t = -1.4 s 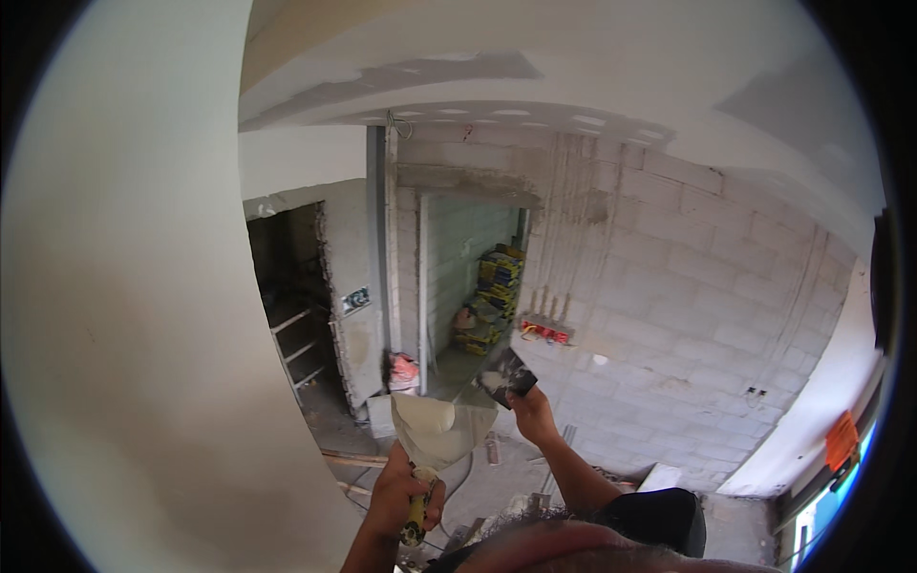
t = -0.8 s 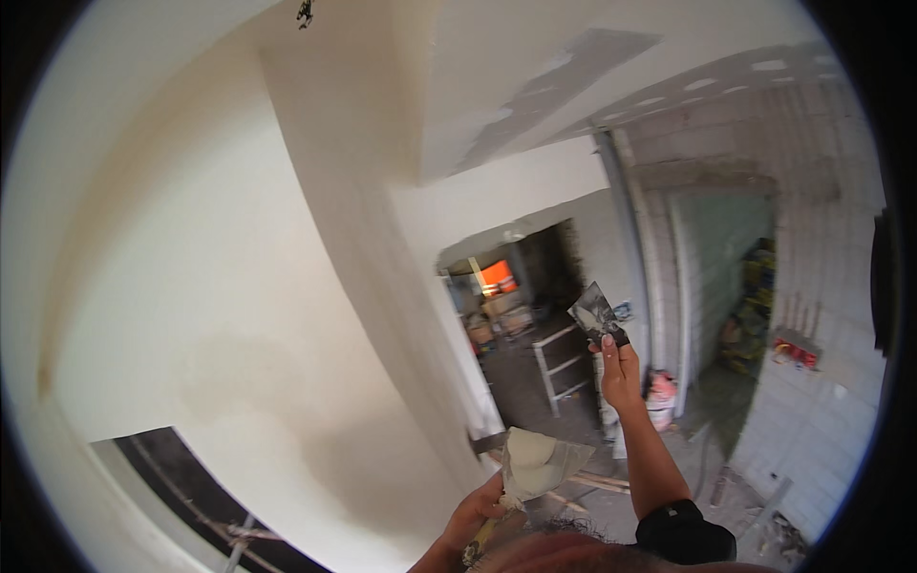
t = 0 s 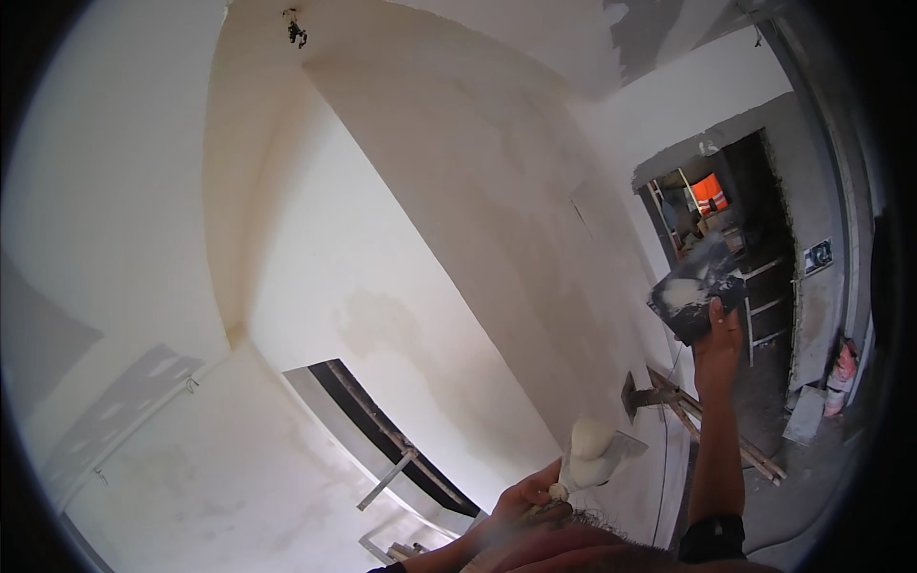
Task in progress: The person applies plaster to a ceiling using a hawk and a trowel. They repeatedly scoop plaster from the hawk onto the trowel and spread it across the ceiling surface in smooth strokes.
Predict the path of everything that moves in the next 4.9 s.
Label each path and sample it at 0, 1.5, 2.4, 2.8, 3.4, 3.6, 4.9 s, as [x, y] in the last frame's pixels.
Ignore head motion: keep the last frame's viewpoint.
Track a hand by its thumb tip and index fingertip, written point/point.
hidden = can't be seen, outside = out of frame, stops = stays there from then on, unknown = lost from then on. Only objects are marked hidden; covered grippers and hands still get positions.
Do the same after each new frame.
wide putty knife with yellow-black handle: [589, 464] [640, 457] [684, 436] [690, 442] [702, 432] [709, 447] [673, 499]
dark rectangular plaster scraper: [696, 292] [743, 439] [805, 462] [806, 469] hidden hidden hidden
left hand: [547, 493]/[593, 454] [592, 481]/[643, 454] [641, 459]/[690, 440] [646, 462]/[696, 442] [662, 455]/[711, 439] [672, 462]/[718, 451] [636, 520]/[681, 501]
right hand: [718, 301]/[710, 292] [751, 445]/[751, 437] [804, 475]/[809, 464] [803, 483]/[812, 466] unknown

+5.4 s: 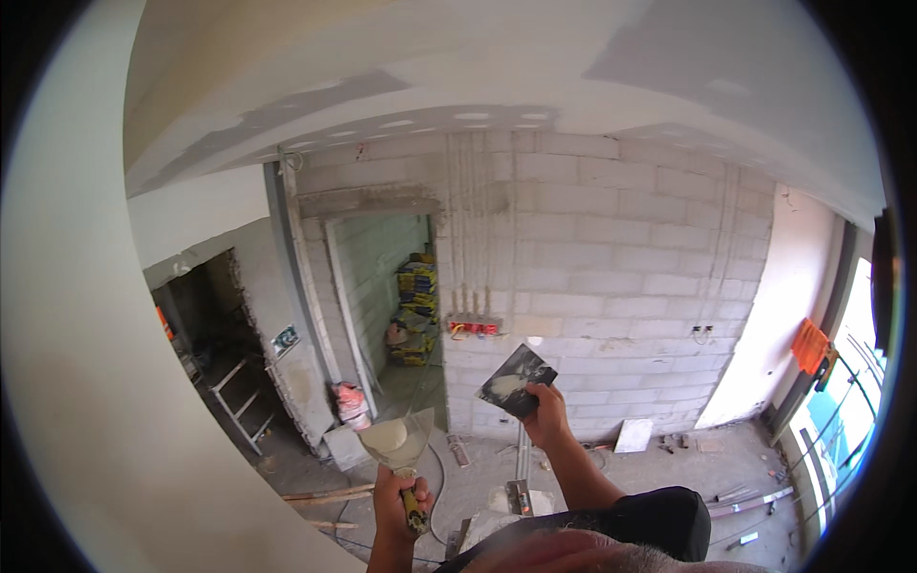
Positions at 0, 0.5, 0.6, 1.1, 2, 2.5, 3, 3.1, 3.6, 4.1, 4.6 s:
wide putty knife with yellow-black handle: [400, 453] [399, 449] [397, 447] [418, 456] [433, 503] [407, 497] [388, 477] [387, 474] [403, 470] [406, 484] [411, 493]
dark rectangular plaster scraper: [517, 381] [520, 383] [522, 383] [514, 385] [460, 401] [438, 418] [430, 417] [431, 418] [410, 435] [371, 469] [350, 476]
left hand: [408, 484]/[402, 454] [406, 477]/[401, 447] [405, 475]/[399, 447] [422, 487]/[426, 458] [442, 540]/[434, 506] [425, 522]/[409, 499] [406, 504]/[387, 480] [405, 501]/[387, 478] [435, 493]/[393, 476] [450, 503]/[399, 490] [456, 516]/[401, 495]
right hand: [530, 386]/[522, 378] [532, 389]/[527, 380] [533, 389]/[528, 380] [528, 390]/[522, 381] [471, 403]/[465, 394] [449, 421]/[442, 414] [441, 419]/[436, 414] [441, 420]/[435, 415] [419, 434]/[410, 431] [385, 464]/[376, 461] [365, 477]/[355, 472]

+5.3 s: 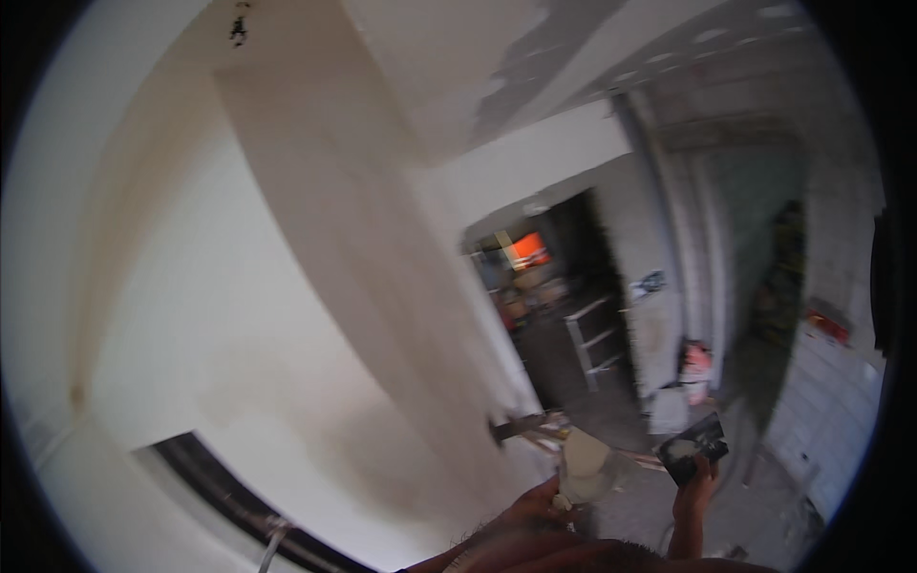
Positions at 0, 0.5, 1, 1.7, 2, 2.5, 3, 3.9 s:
wide putty knife with yellow-black handle: [583, 471] [626, 469] [615, 483] [582, 484] [560, 483] [559, 483] [559, 461] [570, 459]
dark rectangular plaster scraper: [692, 448] [761, 523] [761, 525] [795, 527] hidden hidden [611, 520] [695, 410]
left hand: [563, 507]/[584, 470] [596, 497]/[628, 479] [587, 512]/[621, 485] [556, 515]/[592, 495] [530, 507]/[567, 485] [529, 506]/[561, 485] [553, 496]/[563, 471] [559, 498]/[576, 468]
right hand: [699, 459]/[705, 446] [758, 537]/[768, 527] [755, 543]/[766, 532] unknown

